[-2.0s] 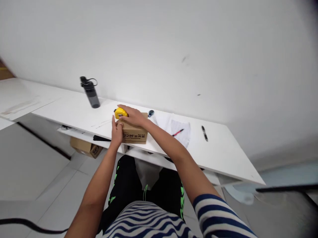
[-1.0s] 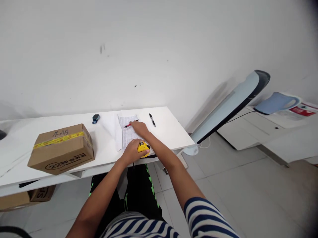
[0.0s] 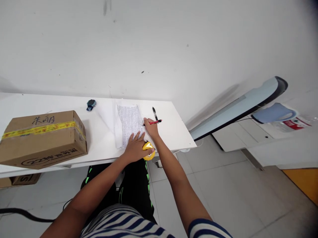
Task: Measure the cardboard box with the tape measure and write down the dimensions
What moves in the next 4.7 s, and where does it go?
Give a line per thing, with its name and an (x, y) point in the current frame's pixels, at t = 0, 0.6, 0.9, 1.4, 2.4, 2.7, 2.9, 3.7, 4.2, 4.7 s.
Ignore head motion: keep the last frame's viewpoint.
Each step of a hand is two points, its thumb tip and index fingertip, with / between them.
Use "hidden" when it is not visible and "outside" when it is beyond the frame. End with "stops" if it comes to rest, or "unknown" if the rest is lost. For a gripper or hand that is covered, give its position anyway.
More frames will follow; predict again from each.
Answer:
yellow tape measure: (149, 151) (150, 152) (151, 152) (151, 152) (150, 152) (150, 153) (149, 152) (103, 158) (103, 135) (97, 125)
red pen: (154, 122) (154, 123) (155, 124) (155, 124) (154, 124) (154, 124) (156, 124) (131, 150) (151, 155) (172, 144)
torn paper covered in writing: (129, 124) (129, 124) (129, 124) (129, 124) (129, 124) (129, 124) (129, 124) (126, 130) (149, 134) (173, 129)
left hand: (153, 150)/(147, 149) (154, 152)/(148, 149) (155, 152)/(148, 149) (154, 152)/(148, 150) (153, 151)/(147, 149) (153, 151)/(147, 149) (153, 152)/(146, 150) (100, 160)/(98, 156) (105, 133)/(99, 133) (103, 125)/(92, 119)
right hand: (145, 118)/(145, 126) (144, 122)/(144, 127) (145, 121)/(145, 127) (145, 122)/(145, 127) (146, 122)/(148, 128) (145, 122)/(147, 128) (147, 120)/(146, 124) (125, 148)/(126, 142) (147, 152)/(150, 145) (169, 141)/(173, 137)

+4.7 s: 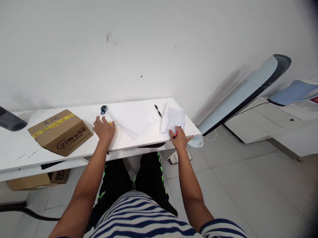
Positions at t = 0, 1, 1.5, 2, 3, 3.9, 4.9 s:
yellow tape measure: (110, 124) (108, 132) (108, 132) (104, 134) (92, 122) (47, 128) (71, 124)
small cardboard box with yellow tape: (61, 133) (61, 133) (57, 140) (68, 141) (81, 139) (69, 142) (77, 139)
red pen: (176, 134) (147, 136) (121, 129) (117, 132) stops
torn paper covered in writing: (174, 120) (171, 127) stops
stack of blank white paper: (132, 120) (133, 135) (135, 146) stops
left hand: (115, 122)/(106, 119) (131, 154)/(132, 148) (42, 142)/(29, 140) (49, 142)/(45, 133) (58, 142)/(53, 135) (48, 142)/(22, 147) (50, 138)/(51, 131)
right hand: (172, 130)/(176, 127) (146, 133)/(149, 132) (128, 126)/(128, 123) (101, 136)/(107, 128) (91, 125)/(83, 120) (39, 129)/(45, 109) (66, 130)/(62, 113)

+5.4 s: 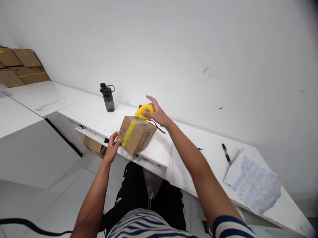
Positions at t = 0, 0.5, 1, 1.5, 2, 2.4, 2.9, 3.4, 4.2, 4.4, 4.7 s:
yellow tape measure: (145, 112) (151, 119) (146, 116) (169, 126) (155, 120) (160, 123) (190, 149) (186, 162) (186, 158) stops
small cardboard box with yellow tape: (137, 135) (145, 132) (150, 134) (152, 132) (150, 134) (150, 126) stops
red pen: (200, 149) (200, 149) (200, 149) (200, 149) (200, 149) (200, 149) (199, 143) (196, 151) (195, 139) (193, 139) (192, 138)
stack of blank white paper: (186, 172) (186, 172) (186, 172) (186, 172) (186, 172) (186, 172) (186, 172) (196, 178) (188, 179) stops
left hand: (122, 137)/(119, 131) (134, 125)/(132, 122) (139, 125)/(139, 118) (141, 122)/(144, 118) (141, 122)/(144, 118) (146, 129)/(136, 117) (196, 149)/(191, 148) (192, 162)/(190, 159) (192, 156)/(187, 157) stops
right hand: (141, 113)/(145, 97) (146, 121)/(149, 107) (146, 119)/(145, 108) (169, 130)/(169, 119) (153, 123)/(158, 106) (156, 128)/(170, 111) (205, 141)/(205, 133) (202, 154)/(200, 153) (186, 134)/(185, 139) (183, 135)/(184, 140) (183, 135)/(184, 141)

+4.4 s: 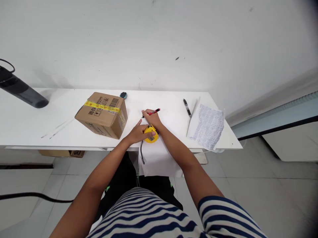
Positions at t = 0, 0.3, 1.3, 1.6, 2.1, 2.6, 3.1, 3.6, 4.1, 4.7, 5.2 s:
yellow tape measure: (151, 135) (151, 135) (151, 135) (150, 135) (151, 136) (150, 136) (150, 137) (96, 154) (89, 115) (78, 120) (130, 119)
small cardboard box with yellow tape: (102, 114) (102, 114) (102, 114) (102, 114) (102, 114) (102, 114) (102, 114) (102, 114) (109, 121) (116, 127) (113, 121)
red pen: (152, 113) (151, 113) (152, 112) (152, 113) (152, 113) (152, 113) (145, 114) (123, 114) stops
left hand: (154, 133)/(151, 135) (155, 133)/(152, 134) (155, 134)/(149, 135) (155, 134)/(149, 136) (155, 135)/(149, 136) (155, 135)/(148, 136) (154, 136)/(148, 136) (89, 169)/(104, 134) (93, 133)/(73, 122) (84, 128)/(77, 118) (80, 129)/(80, 120)
right hand: (142, 111)/(145, 117) (142, 112)/(145, 118) (143, 112)/(146, 118) (143, 112)/(146, 118) (143, 112)/(146, 118) (144, 112)/(147, 118) (145, 111)/(145, 106) (126, 149)/(115, 120) (90, 126)/(96, 113) (77, 127)/(78, 111) (130, 126)/(129, 113)

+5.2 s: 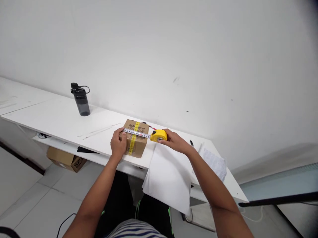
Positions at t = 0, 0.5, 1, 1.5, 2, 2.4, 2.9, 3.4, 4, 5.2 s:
yellow tape measure: (159, 136) (135, 128) (139, 120) (152, 134) (145, 130) (137, 123) (116, 133) (142, 136) (149, 135) (127, 128)
small cardboard box with yellow tape: (135, 138) (137, 140) (136, 142) (137, 141) (136, 142) (127, 141) (128, 148) (128, 143) (126, 143) (132, 142)
left hand: (123, 133)/(124, 128) (130, 136)/(123, 128) (130, 125)/(127, 117) (130, 126)/(134, 123) (129, 126)/(132, 122) (108, 137)/(109, 132) (117, 141)/(105, 132) (114, 142)/(115, 134) (115, 141)/(115, 134) (123, 132)/(117, 124)
right hand: (159, 140)/(158, 132) (136, 134)/(136, 124) (138, 120)/(142, 115) (150, 137)/(151, 131) (144, 133)/(147, 125) (135, 123)/(137, 116) (115, 138)/(115, 128) (142, 141)/(139, 132) (151, 140)/(148, 131) (128, 132)/(129, 122)

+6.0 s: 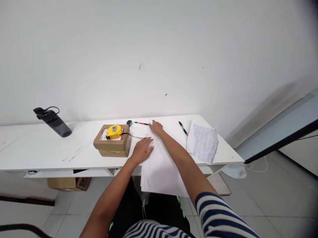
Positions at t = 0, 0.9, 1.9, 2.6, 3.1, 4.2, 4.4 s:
red pen: (142, 124) (160, 133) (156, 133) (156, 133) (156, 133) (157, 133) (159, 136)
right hand: (149, 124)/(151, 123) (151, 128)/(150, 132) (148, 131)/(153, 136) (147, 133)/(151, 137) (148, 132)/(152, 137) stops

